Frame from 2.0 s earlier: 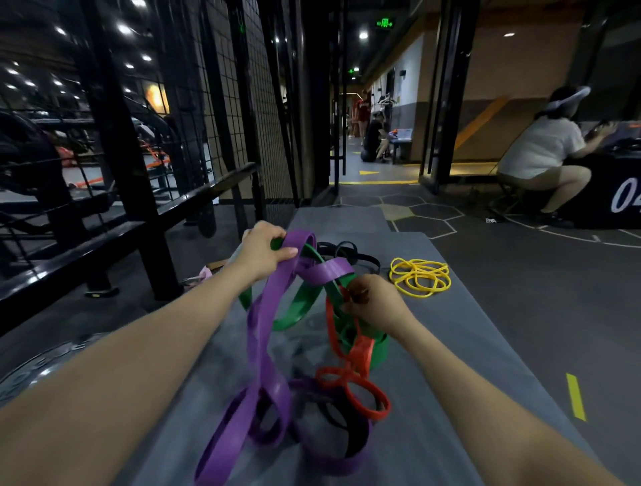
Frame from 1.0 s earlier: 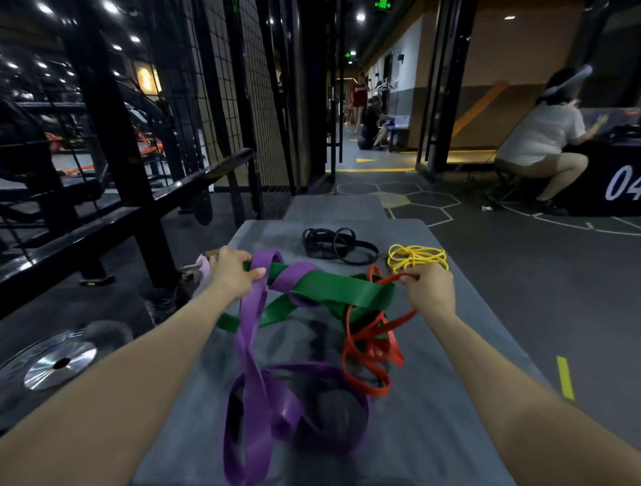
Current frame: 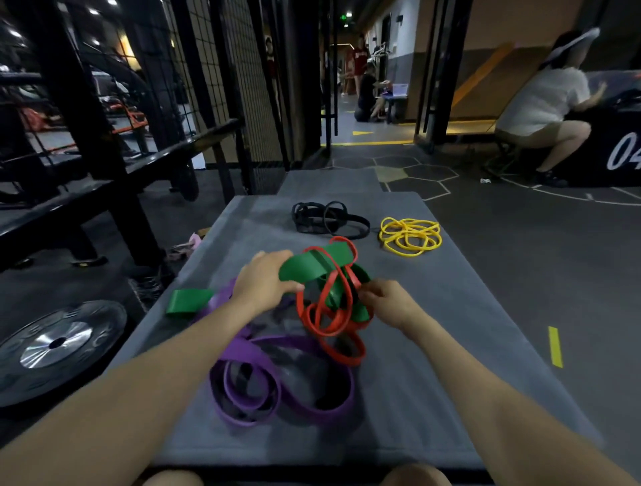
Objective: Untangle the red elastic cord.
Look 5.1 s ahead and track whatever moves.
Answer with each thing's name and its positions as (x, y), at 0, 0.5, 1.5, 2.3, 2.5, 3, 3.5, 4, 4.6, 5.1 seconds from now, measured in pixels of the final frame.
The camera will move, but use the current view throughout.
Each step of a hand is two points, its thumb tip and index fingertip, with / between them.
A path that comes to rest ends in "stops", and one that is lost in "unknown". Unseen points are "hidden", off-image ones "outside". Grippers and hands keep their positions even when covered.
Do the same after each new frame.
red elastic band: (330, 306) (324, 291) (352, 305) (346, 333) (341, 330) (351, 315) (371, 315) (373, 262) (358, 281) (345, 279)
green elastic band: (316, 276) (297, 274) (311, 300) (281, 299) (281, 299) (292, 293) (314, 324) stops
left hand: (305, 284)/(294, 270) (275, 271)/(250, 264) (322, 296)/(313, 255) (332, 346)/(340, 349) (317, 334)/(332, 336) (320, 277)/(317, 267) (355, 252)/(352, 251) (350, 257)/(349, 253) (373, 243)/(369, 235) (334, 236)/(332, 234)
right hand: (363, 294)/(359, 302) (355, 295)/(362, 298) (399, 272)/(388, 266) (375, 305)/(370, 300) (348, 300)/(369, 308) (360, 259)/(368, 266) (374, 266)/(366, 259) (396, 216)/(394, 221) (367, 272)/(370, 273) (380, 307)/(369, 267)

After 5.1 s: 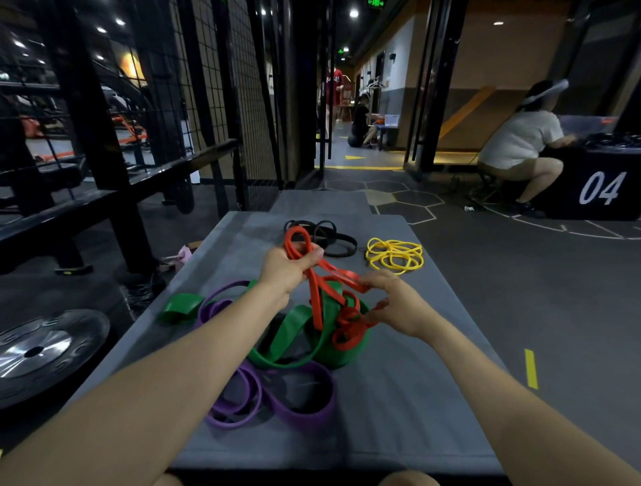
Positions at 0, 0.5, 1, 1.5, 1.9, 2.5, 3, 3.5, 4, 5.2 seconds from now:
red elastic band: (330, 291) (321, 304) (329, 290) (337, 283) (329, 312) (303, 289) (344, 257) (350, 270) (352, 260) (340, 309)
green elastic band: (295, 331) (295, 331) (311, 316) (293, 289) (269, 298) (240, 296) (261, 293) (268, 292) (282, 295) (289, 314)
left hand: (321, 250)/(320, 248) (282, 268)/(254, 267) (318, 314)/(313, 304) (260, 235)/(250, 233) (269, 257)/(265, 250) (261, 255)/(269, 248) (249, 209)/(256, 208) (259, 213)/(261, 216) (235, 215)/(240, 220) (288, 261)/(262, 258)
right hand: (361, 317)/(353, 280) (374, 325)/(370, 313) (342, 338)/(359, 308) (411, 260)/(413, 274) (385, 308)/(378, 292) (293, 305)/(300, 293) (333, 203)/(344, 217) (340, 201)/(339, 210) (371, 242)/(381, 258) (384, 306)/(388, 304)

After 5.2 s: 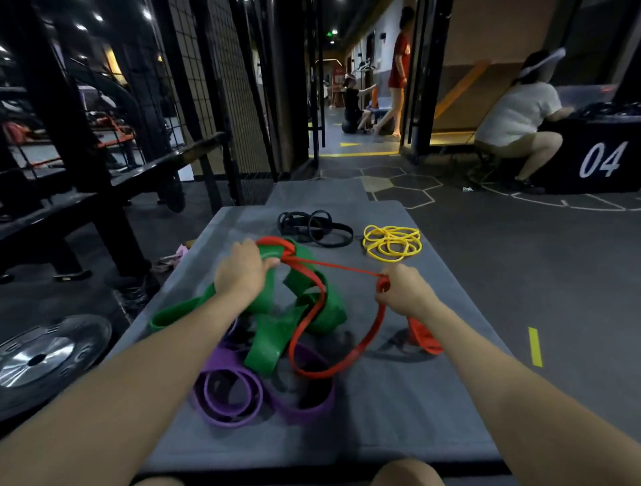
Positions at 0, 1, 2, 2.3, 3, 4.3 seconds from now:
red elastic band: (335, 301) (313, 302) (292, 316) (295, 324) (316, 291) (310, 257)
green elastic band: (280, 311) (254, 297) (250, 308) (242, 321) (241, 336) (292, 323)
left hand: (279, 255)/(252, 254) (263, 250)/(243, 228) (253, 305)/(260, 270) (267, 327)/(269, 285) (285, 305)/(299, 294) (276, 190)/(260, 194)
right hand: (380, 295)/(384, 294) (313, 278)/(326, 268) (315, 246)/(331, 247) (328, 269)/(328, 260) (313, 271)/(319, 260) (401, 246)/(393, 252)

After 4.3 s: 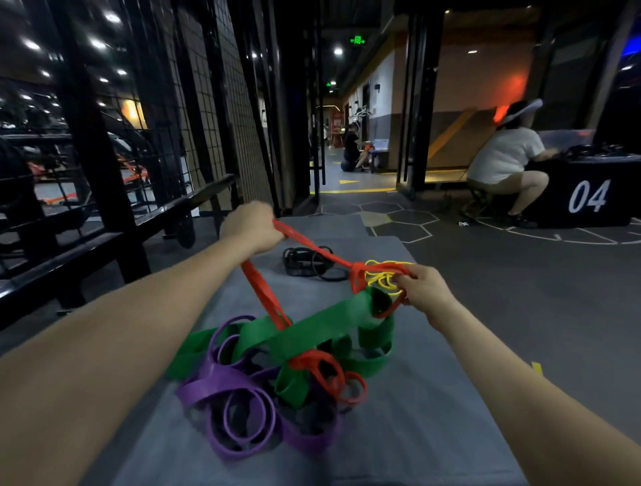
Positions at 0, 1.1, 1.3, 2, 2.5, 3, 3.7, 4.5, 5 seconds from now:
red elastic band: (316, 291) (290, 316) (292, 299) (326, 324) (351, 312) (331, 343) (361, 338) (356, 378) (349, 339)
left hand: (286, 231)/(272, 235) (250, 261)/(252, 277) (277, 207)/(268, 218) (347, 310)/(339, 294) (293, 298)/(298, 313) (323, 325)/(319, 336) (308, 307)/(306, 320) (319, 316)/(316, 322) (331, 282)/(321, 300)
right hand: (398, 280)/(391, 286) (372, 295)/(377, 310) (367, 299)/(367, 306) (352, 314)/(355, 318) (407, 310)/(404, 304) (344, 333)/(344, 325) (400, 296)/(395, 314) (330, 345)/(340, 344) (347, 300)/(346, 303)

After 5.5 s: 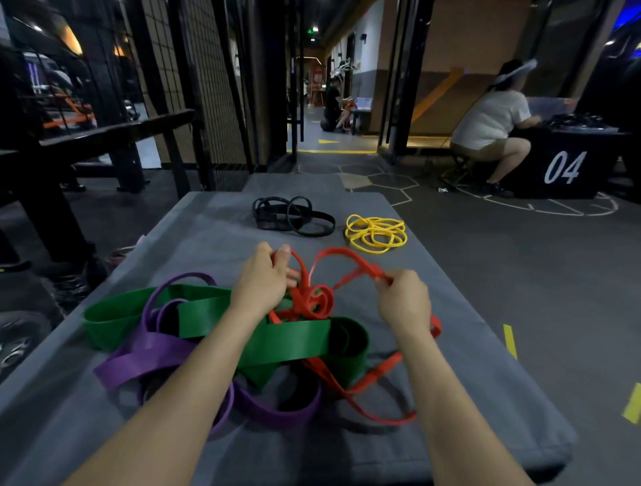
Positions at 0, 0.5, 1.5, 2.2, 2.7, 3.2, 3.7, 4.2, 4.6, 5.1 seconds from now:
red elastic band: (335, 311) (355, 341) (336, 330) (383, 312) (368, 330) (345, 378) (354, 382) (407, 283) (406, 148) (286, 184)
green elastic band: (270, 336) (270, 336) (270, 336) (270, 336) (235, 321) (229, 313) (228, 302) (266, 317) (269, 325) (269, 325)
left hand: (286, 244)/(282, 262) (281, 256)/(269, 278) (289, 259)/(276, 275) (241, 248)/(242, 256) (325, 364)/(326, 317) (311, 345)/(306, 311) (312, 336)/(301, 306) (267, 278)/(247, 279) (289, 258)/(268, 248) (238, 193)/(228, 186)
right hand: (382, 281)/(382, 285) (286, 305)/(303, 289) (345, 308)/(344, 305) (389, 261)/(393, 277) (373, 324)/(379, 321) (359, 371)/(346, 358) (360, 384)/(354, 374) (425, 259)/(400, 247) (433, 112)/(411, 95) (291, 161)/(285, 157)

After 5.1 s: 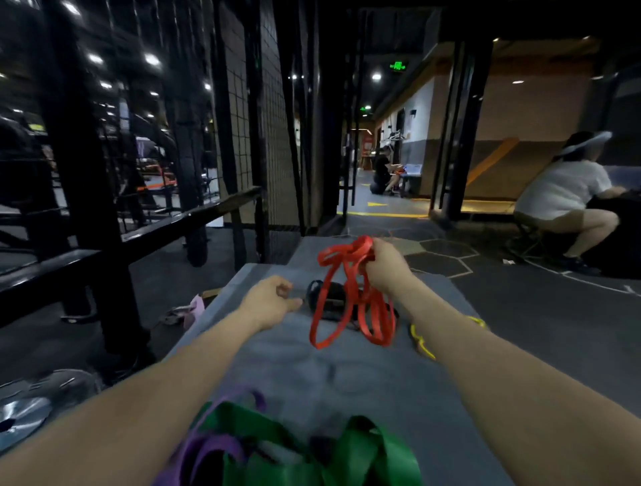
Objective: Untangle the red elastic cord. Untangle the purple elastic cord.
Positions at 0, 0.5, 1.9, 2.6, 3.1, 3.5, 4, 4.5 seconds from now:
red elastic band: (355, 289) (283, 323) (274, 350) stops
purple elastic band: (205, 446) (205, 446) (205, 446) outside outside outside outside outside
green elastic band: (316, 451) (316, 451) (296, 456) (390, 425) (381, 417) (387, 405) (375, 405) (370, 419)
left hand: (301, 297)/(290, 285) (273, 329)/(265, 313) outside/(226, 469) outside/(261, 485) (244, 465)/(231, 444) (273, 476)/(235, 442) (255, 428)/(232, 462) (212, 418)/(198, 437)
right hand: (363, 264)/(355, 258) (290, 336)/(298, 321) outside (482, 463)/(472, 436) outside/(311, 428) outside/(330, 442) (325, 416)/(352, 456) (369, 405)/(381, 443)

